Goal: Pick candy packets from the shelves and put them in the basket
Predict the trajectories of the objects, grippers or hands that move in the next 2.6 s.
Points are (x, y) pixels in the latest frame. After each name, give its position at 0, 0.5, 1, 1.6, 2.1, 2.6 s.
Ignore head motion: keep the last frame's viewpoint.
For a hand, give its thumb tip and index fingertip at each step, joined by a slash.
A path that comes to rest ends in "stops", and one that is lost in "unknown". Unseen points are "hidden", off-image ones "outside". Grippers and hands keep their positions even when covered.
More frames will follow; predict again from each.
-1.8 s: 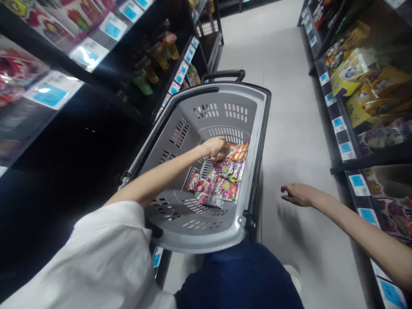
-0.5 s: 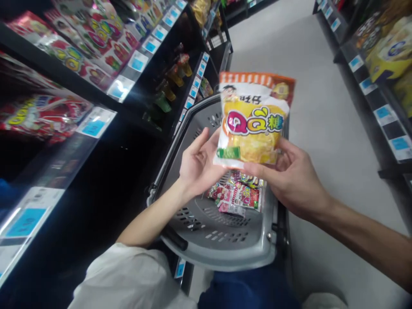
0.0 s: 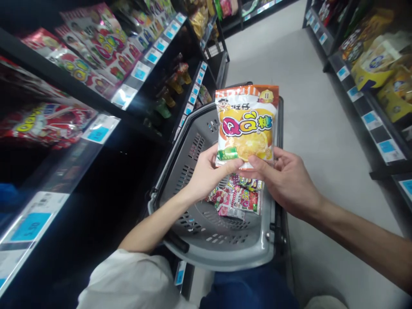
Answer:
yellow and orange QQ candy packet: (247, 127) (244, 127) (243, 127) (233, 137) (196, 158) (196, 158)
left hand: (243, 162)/(241, 148) (247, 165)/(241, 150) (247, 165)/(239, 148) (228, 145)/(229, 136) (219, 147)/(219, 150) (221, 148)/(219, 149)
right hand: (249, 157)/(244, 149) (245, 166)/(244, 153) (243, 168)/(244, 153) (237, 172)/(240, 158) (239, 184)/(240, 177) (239, 185)/(239, 179)

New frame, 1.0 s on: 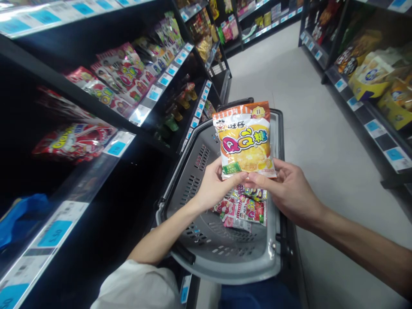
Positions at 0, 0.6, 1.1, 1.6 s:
yellow and orange QQ candy packet: (245, 141) (236, 150) (202, 170) (202, 170)
left hand: (250, 176)/(243, 159) (232, 157)/(232, 148) (224, 159)/(224, 162) (226, 160)/(223, 161)
right hand: (246, 179)/(247, 165) (240, 183)/(243, 169) (243, 194)/(244, 188) (243, 195)/(243, 189)

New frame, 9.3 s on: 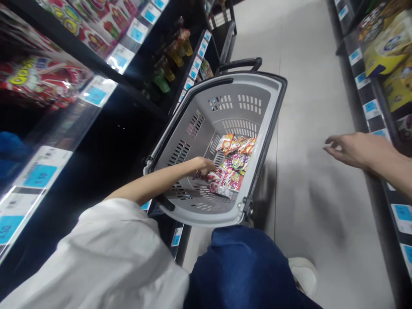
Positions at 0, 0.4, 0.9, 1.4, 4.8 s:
red and white lychee QQ candy packet: (210, 175) (224, 129) (261, 130) (238, 129) (241, 134)
left hand: (202, 176)/(212, 174) (221, 143)/(219, 129) (246, 136)/(237, 126) (215, 104)/(210, 104) (222, 112)/(234, 114)
right hand: (319, 149)/(323, 145) (255, 135)/(256, 118) (290, 108)/(279, 134) (256, 147)/(261, 159) (253, 166)/(257, 167)

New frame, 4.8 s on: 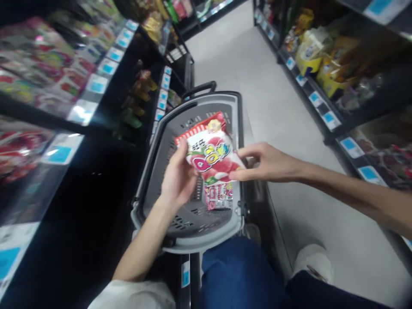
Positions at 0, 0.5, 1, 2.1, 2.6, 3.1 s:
red and white lychee QQ candy packet: (210, 152) (270, 150) (339, 252) outside outside outside
right hand: (227, 178)/(234, 176) (277, 165)/(279, 151) (347, 260)/(348, 261) outside outside outside

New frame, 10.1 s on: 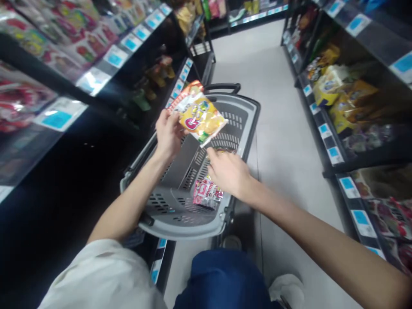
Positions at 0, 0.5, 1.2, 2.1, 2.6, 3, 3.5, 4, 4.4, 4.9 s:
yellow and orange QQ candy packet: (197, 115) (203, 121) (201, 133) (195, 135) (200, 136) (205, 142) (183, 167) (180, 171) (179, 175) (176, 168)
left hand: (182, 111)/(177, 117) (179, 110)/(185, 112) (180, 112)/(187, 120) (177, 111)/(189, 117) (185, 117)/(190, 121) (193, 127)/(194, 122) (181, 123)/(179, 142) (171, 123)/(174, 149) (165, 124)/(169, 151) (164, 126)/(167, 149)
right hand: (213, 164)/(210, 156) (214, 147)/(225, 152) (215, 158)/(228, 164) (216, 146)/(234, 141) (220, 146)/(237, 147) (220, 146)/(235, 146) (189, 195)/(194, 203) (184, 201)/(191, 214) (180, 211)/(189, 220) (178, 210)/(195, 212)

